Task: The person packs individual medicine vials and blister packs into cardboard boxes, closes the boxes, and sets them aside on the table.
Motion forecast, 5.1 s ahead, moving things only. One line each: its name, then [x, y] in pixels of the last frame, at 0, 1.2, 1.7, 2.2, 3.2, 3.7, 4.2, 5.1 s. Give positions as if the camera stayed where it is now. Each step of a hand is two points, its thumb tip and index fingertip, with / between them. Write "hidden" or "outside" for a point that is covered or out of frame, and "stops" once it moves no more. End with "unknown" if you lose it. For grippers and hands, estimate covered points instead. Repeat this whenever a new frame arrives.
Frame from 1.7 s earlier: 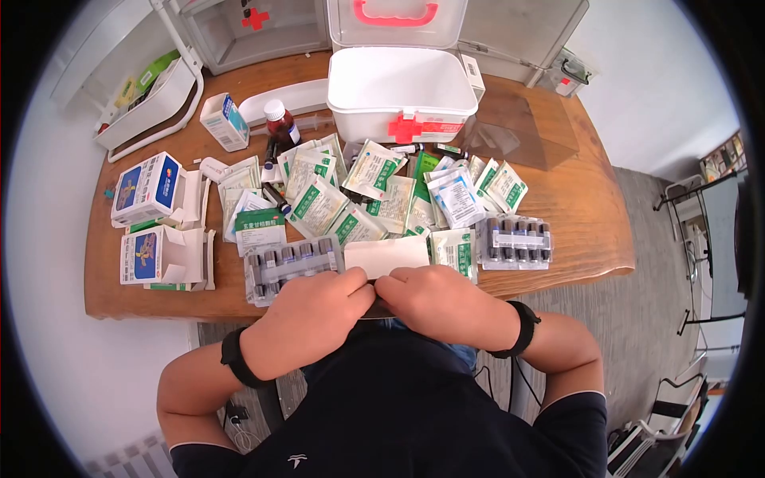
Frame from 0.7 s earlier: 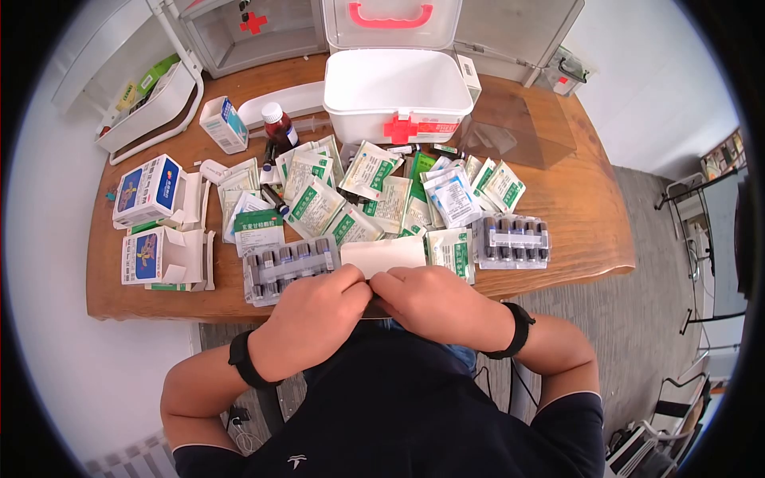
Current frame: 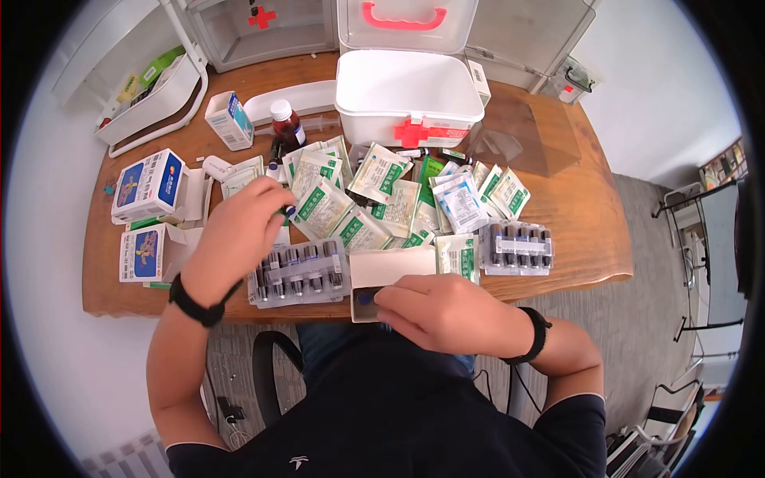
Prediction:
brown vial with blue cap: [360, 198] [369, 172] [424, 300] hidden hidden hidden hidden hidden
brown vial with blue cap: hidden [365, 191] [365, 191] [365, 191] [356, 181] [352, 175] [361, 316] hidden
brown vial with blue cap: [454, 155] [454, 155] [454, 155] [454, 155] [461, 145] [466, 138] [393, 310] hidden
green and white medicine sachet: [379, 173] [359, 155] [386, 170] stops
left hand: [278, 220]/[289, 204] [383, 311]/[399, 300] [388, 314]/[395, 298] [392, 314]/[393, 295] [367, 195]/[358, 181] [339, 198]/[347, 176] [365, 332]/[377, 307] [347, 319]/[356, 302]
right hand: [387, 320]/[385, 306] [375, 186]/[373, 171] [440, 309]/[440, 292] [412, 309]/[418, 297] [457, 159]/[458, 159] [472, 151]/[471, 135] [416, 325]/[408, 313] [414, 331]/[393, 316]

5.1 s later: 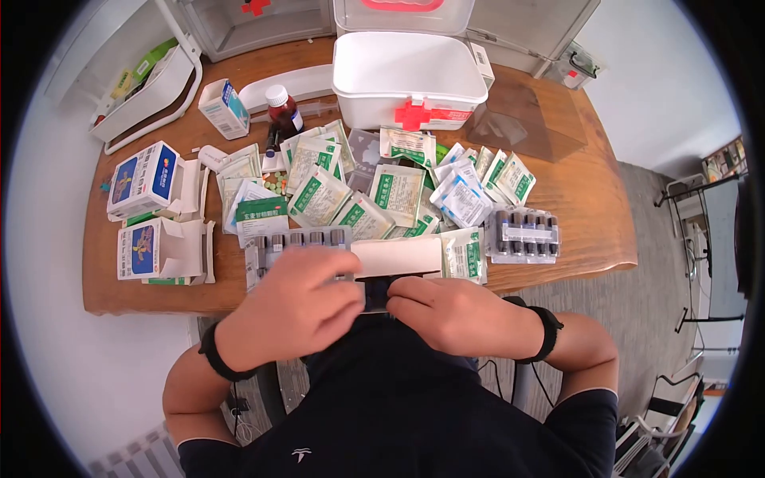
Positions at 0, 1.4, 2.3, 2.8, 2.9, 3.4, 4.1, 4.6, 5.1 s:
brown vial with blue cap: [271, 140] [220, 96] [307, 193] [399, 289] [398, 291] hidden hidden hidden hidden
brown vial with blue cap: hidden hidden hidden hidden hidden [426, 136] [449, 214] [421, 286] hidden
left hand: [349, 311]/[358, 294] [238, 123]/[238, 116] [385, 315]/[398, 304] [375, 302]/[391, 284] [373, 302]/[387, 291] [390, 313]/[405, 303] [382, 332]/[402, 311] stops
right hand: [419, 322]/[396, 307] [328, 156]/[330, 141] [428, 163]/[419, 151] [439, 149]/[426, 135] [444, 147]/[437, 140] [450, 146]/[449, 147] [483, 213]/[470, 195] [446, 311]/[438, 296] [433, 236]/[420, 211]

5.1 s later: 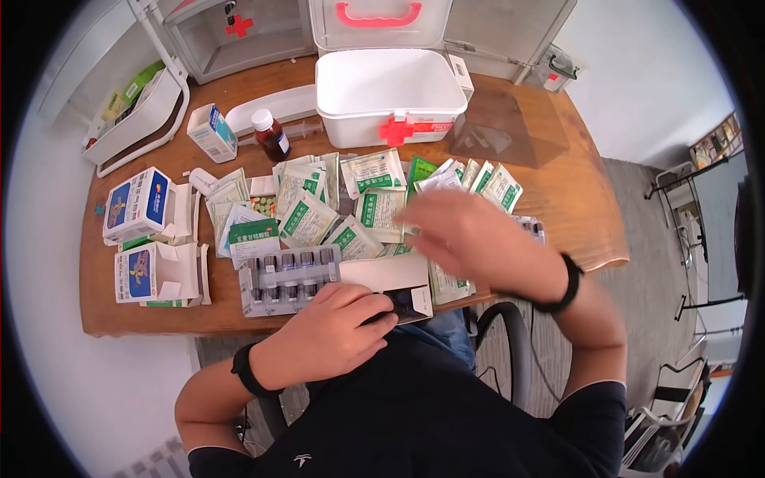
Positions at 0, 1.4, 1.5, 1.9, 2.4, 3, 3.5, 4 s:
small cardboard vial box: [388, 287] [387, 288] [388, 288] [387, 287] [385, 283] [385, 290] [389, 307] [385, 305]
brown vial with blue cap: hidden hidden hidden [456, 205] [407, 313] hidden hidden hidden
green and white medicine sachet: [373, 172] [414, 200] [415, 199] [426, 188] stops
left hand: [374, 348]/[394, 323] [373, 352]/[394, 325] [373, 352]/[394, 325] [373, 349]/[389, 325] [373, 349]/[388, 325] [339, 305]/[332, 255] [348, 330]/[362, 317] [357, 338]/[358, 326]
right hand: [417, 250]/[404, 228] [390, 169]/[391, 162] [393, 164]/[392, 153] [446, 233]/[435, 205] [419, 322]/[404, 302] [426, 300]/[430, 256] [422, 324]/[425, 314] [424, 324]/[423, 318]

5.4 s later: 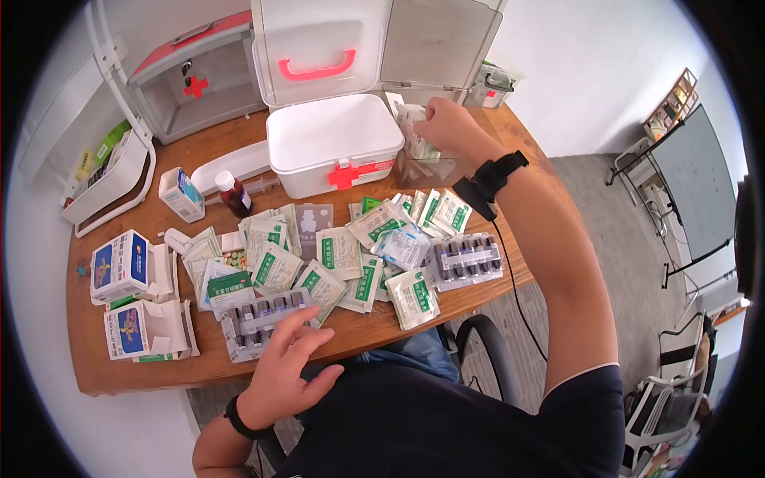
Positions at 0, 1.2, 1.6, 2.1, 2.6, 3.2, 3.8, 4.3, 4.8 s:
small cardboard vial box: [421, 134] [410, 160] stops
pair of plastic blister trays of vials: [465, 261] [455, 261] [462, 257] [481, 234] [316, 276] [246, 287] [279, 232] [333, 221] [339, 75]
white and blue medicine box: [124, 266] [124, 266] [124, 266] [124, 266] [124, 266] [124, 266] [124, 266] [125, 267] [218, 298]
left hand: [335, 371]/[327, 333] [358, 384]/[357, 357] [153, 315]/[123, 280] [246, 360]/[207, 272] [261, 269]/[317, 243] [238, 284]/[254, 246] [116, 257]/[76, 239] [107, 266]/[95, 260] [162, 320]/[184, 308]
right hand: [418, 126]/[432, 123] [475, 289]/[451, 230] [480, 280]/[462, 227] [492, 267]/[483, 214] [320, 297]/[335, 259] [267, 322]/[259, 235] [329, 231]/[308, 189] [375, 223]/[358, 191] [464, 123]/[376, 60]

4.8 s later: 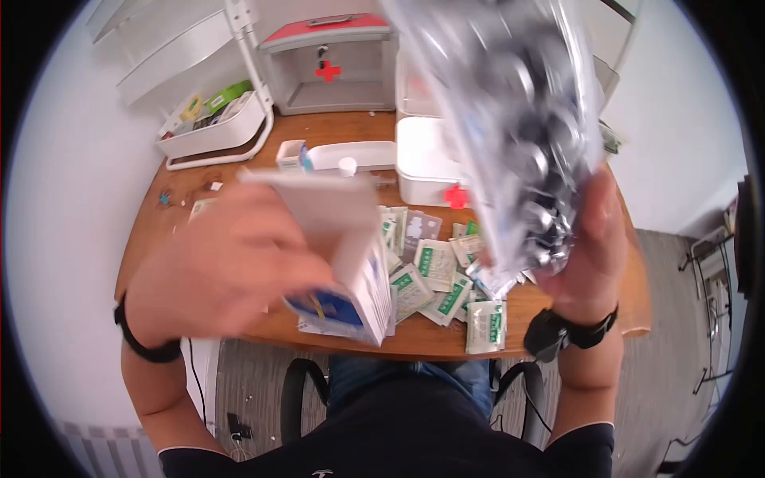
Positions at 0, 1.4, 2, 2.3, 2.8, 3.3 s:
pair of plastic blister trays of vials: [520, 125] [484, 353] hidden hidden hidden hidden
white and blue medicine box: [338, 269] [438, 400] [441, 383] [437, 387] [434, 389] [429, 379]
left hand: [283, 271]/[314, 267] [458, 389]/[470, 324] [439, 375]/[440, 318] [416, 354]/[423, 321] [411, 344]/[425, 335] [413, 361]/[413, 332]
right hand: [597, 193]/[534, 114] [474, 381]/[472, 335] [503, 335]/[488, 305] [475, 355]/[468, 338] [468, 355]/[456, 344] [447, 405]/[472, 325]

